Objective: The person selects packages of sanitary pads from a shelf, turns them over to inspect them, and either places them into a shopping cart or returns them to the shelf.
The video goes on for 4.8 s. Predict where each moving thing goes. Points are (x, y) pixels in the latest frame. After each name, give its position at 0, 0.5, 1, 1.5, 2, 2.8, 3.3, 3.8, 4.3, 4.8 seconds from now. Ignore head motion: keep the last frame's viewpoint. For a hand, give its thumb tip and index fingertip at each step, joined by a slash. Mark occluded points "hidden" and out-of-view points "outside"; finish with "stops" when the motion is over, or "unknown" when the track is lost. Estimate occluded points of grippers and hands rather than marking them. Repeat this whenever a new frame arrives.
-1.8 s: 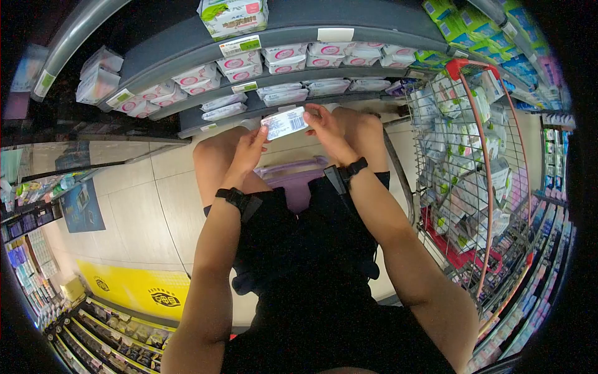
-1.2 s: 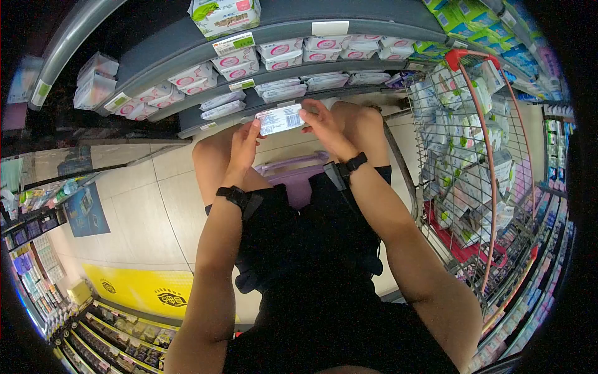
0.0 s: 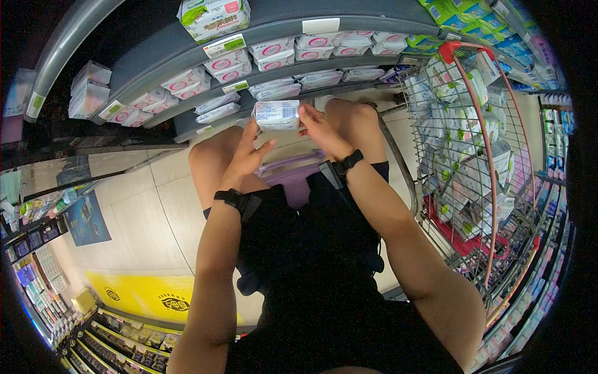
white and pastel sanitary pad pack: (277, 115) (278, 128) (274, 125) (270, 123) (268, 127) (274, 117) (273, 123) (272, 116) (275, 117) (270, 115)
left hand: (273, 141)/(261, 114) (265, 132)/(264, 123) (273, 134)/(267, 123) (266, 130)/(264, 123) (258, 125)/(258, 120) (257, 125)/(261, 142) (259, 128)/(262, 141) (257, 127)/(258, 124) (252, 127)/(257, 126) (250, 126)/(257, 126)
right hand: (300, 108)/(292, 108) (292, 118)/(285, 123) (295, 112)/(292, 111) (297, 110)/(292, 118) (297, 111)/(290, 113) (299, 112)/(297, 103) (296, 116)/(295, 109) (301, 109)/(292, 115) (304, 108)/(298, 100) (302, 109)/(298, 109)

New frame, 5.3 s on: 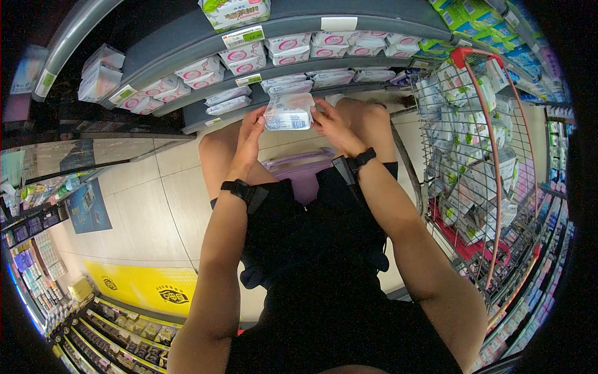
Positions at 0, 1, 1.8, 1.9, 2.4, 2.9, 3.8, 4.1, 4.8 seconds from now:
white and pastel sanitary pad pack: (289, 112) (283, 119) (542, 153) stops
white and pastel sanitary pad pack: (105, 57) (105, 57) (105, 57) (105, 57) (105, 57) (105, 57) (105, 57) (111, 60) (133, 28)
left hand: (259, 117)/(267, 108) (278, 124)/(271, 113) (293, 134)/(292, 137) (290, 138)/(290, 138) (287, 139)/(287, 140) (289, 141)/(288, 143) (98, 69)/(84, 63) (104, 54)/(93, 64) (131, 25)/(112, 24)
right hand: (311, 109)/(306, 106) (308, 111)/(303, 110) (519, 116)/(509, 96) (529, 134)/(515, 105) (423, 106)/(373, 88) (396, 91)/(354, 77) (358, 44)/(333, 36) (343, 38)/(323, 30) (321, 42)/(311, 31)

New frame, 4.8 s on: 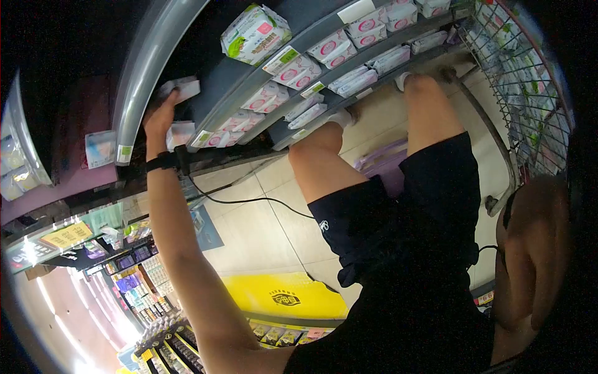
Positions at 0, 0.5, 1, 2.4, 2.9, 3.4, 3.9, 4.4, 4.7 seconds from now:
white and pastel sanitary pad pack: (181, 90) (223, 146) (334, 174) (366, 103) (369, 93) stops
left hand: (179, 88)/(163, 91) (227, 152)/(189, 117) (322, 196)/(286, 131) (322, 218)/(317, 217) stops
right hand: (336, 44)/(330, 32) (373, 54)/(356, 25) unknown

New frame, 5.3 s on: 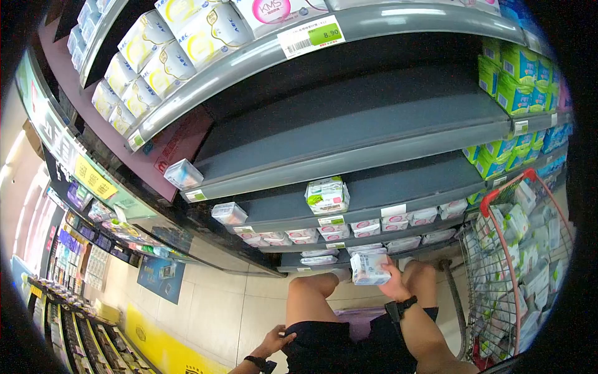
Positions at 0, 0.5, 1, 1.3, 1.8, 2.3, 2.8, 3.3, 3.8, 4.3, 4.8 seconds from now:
white and pastel sanitary pad pack: (370, 268) (370, 268) (366, 274) (361, 286) (352, 279) (359, 278) (361, 281) (359, 279) (352, 286) (426, 234) (525, 284)
left hand: (295, 335)/(287, 330) (304, 335)/(286, 319) (312, 308)/(308, 311) (356, 295)/(345, 273) (329, 276)/(341, 280) (341, 281)/(341, 277) (353, 294)/(346, 274) (350, 286)/(344, 271) (350, 296)/(347, 279) (354, 301)/(354, 297) (359, 304)/(360, 300)
right hand: (385, 266)/(378, 254) (384, 267)/(377, 255) (379, 273)/(375, 264) (372, 273)/(362, 274) (365, 276)/(362, 275) (372, 272)/(370, 272) (370, 273)/(367, 268) (370, 285)/(367, 262) (366, 278)/(360, 278) (457, 239)/(438, 228) (434, 253)/(419, 252)

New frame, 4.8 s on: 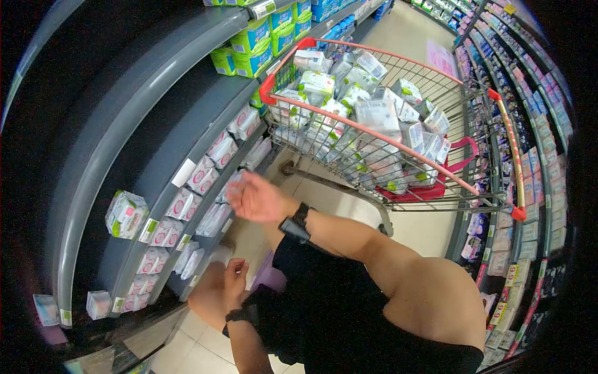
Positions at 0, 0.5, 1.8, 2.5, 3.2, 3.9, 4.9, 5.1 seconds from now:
white and pastel ABC sanitary pad pack: (310, 61) (310, 61) (310, 61) (310, 61) (310, 59) (310, 56) (142, 275) (150, 274)
left hand: (247, 265)/(244, 262) (236, 267)/(235, 264) (305, 270)/(301, 265) (339, 281)/(336, 273) (323, 305)/(319, 298) (317, 318)/(311, 315) (160, 281)/(126, 280) (167, 277)/(138, 272)
right hand: (246, 173)/(231, 185) (250, 269)/(247, 261) (225, 272)/(228, 267) (229, 238)/(232, 239) (280, 86)/(282, 71) (312, 67)/(319, 52) (145, 268)/(125, 246) (157, 270)/(139, 246)

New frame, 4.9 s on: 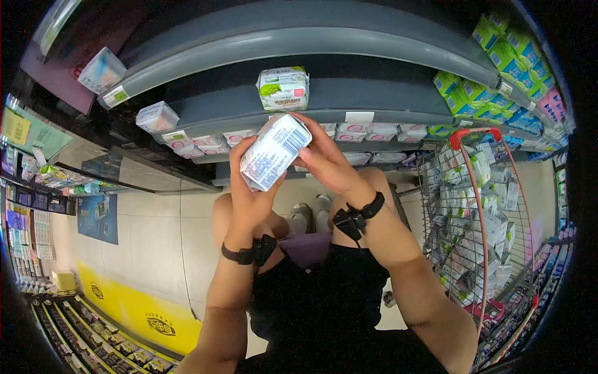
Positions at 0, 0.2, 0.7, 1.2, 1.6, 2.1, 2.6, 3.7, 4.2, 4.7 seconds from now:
white and pastel ABC sanitary pad pack: (276, 152) (274, 156) (294, 159) (301, 160) (301, 150) (285, 161) (246, 139) (185, 95) (174, 100) (175, 101)
left hand: (282, 172)/(252, 139) (283, 174)/(259, 142) (299, 182)/(280, 149) (284, 178)/(278, 146) (269, 167)/(269, 150) (272, 171)/(255, 140) (240, 164)/(226, 126) (188, 85)/(179, 69) (178, 96)/(166, 80) (177, 85)/(159, 76)
right hand: (298, 154)/(290, 116) (292, 163)/(293, 128) (308, 195)/(305, 130) (316, 159)/(313, 141) (315, 158)/(321, 125) (300, 168)/(299, 139) (289, 190)/(288, 163) (293, 207)/(287, 184) (287, 204)/(283, 183) (287, 204)/(280, 190)

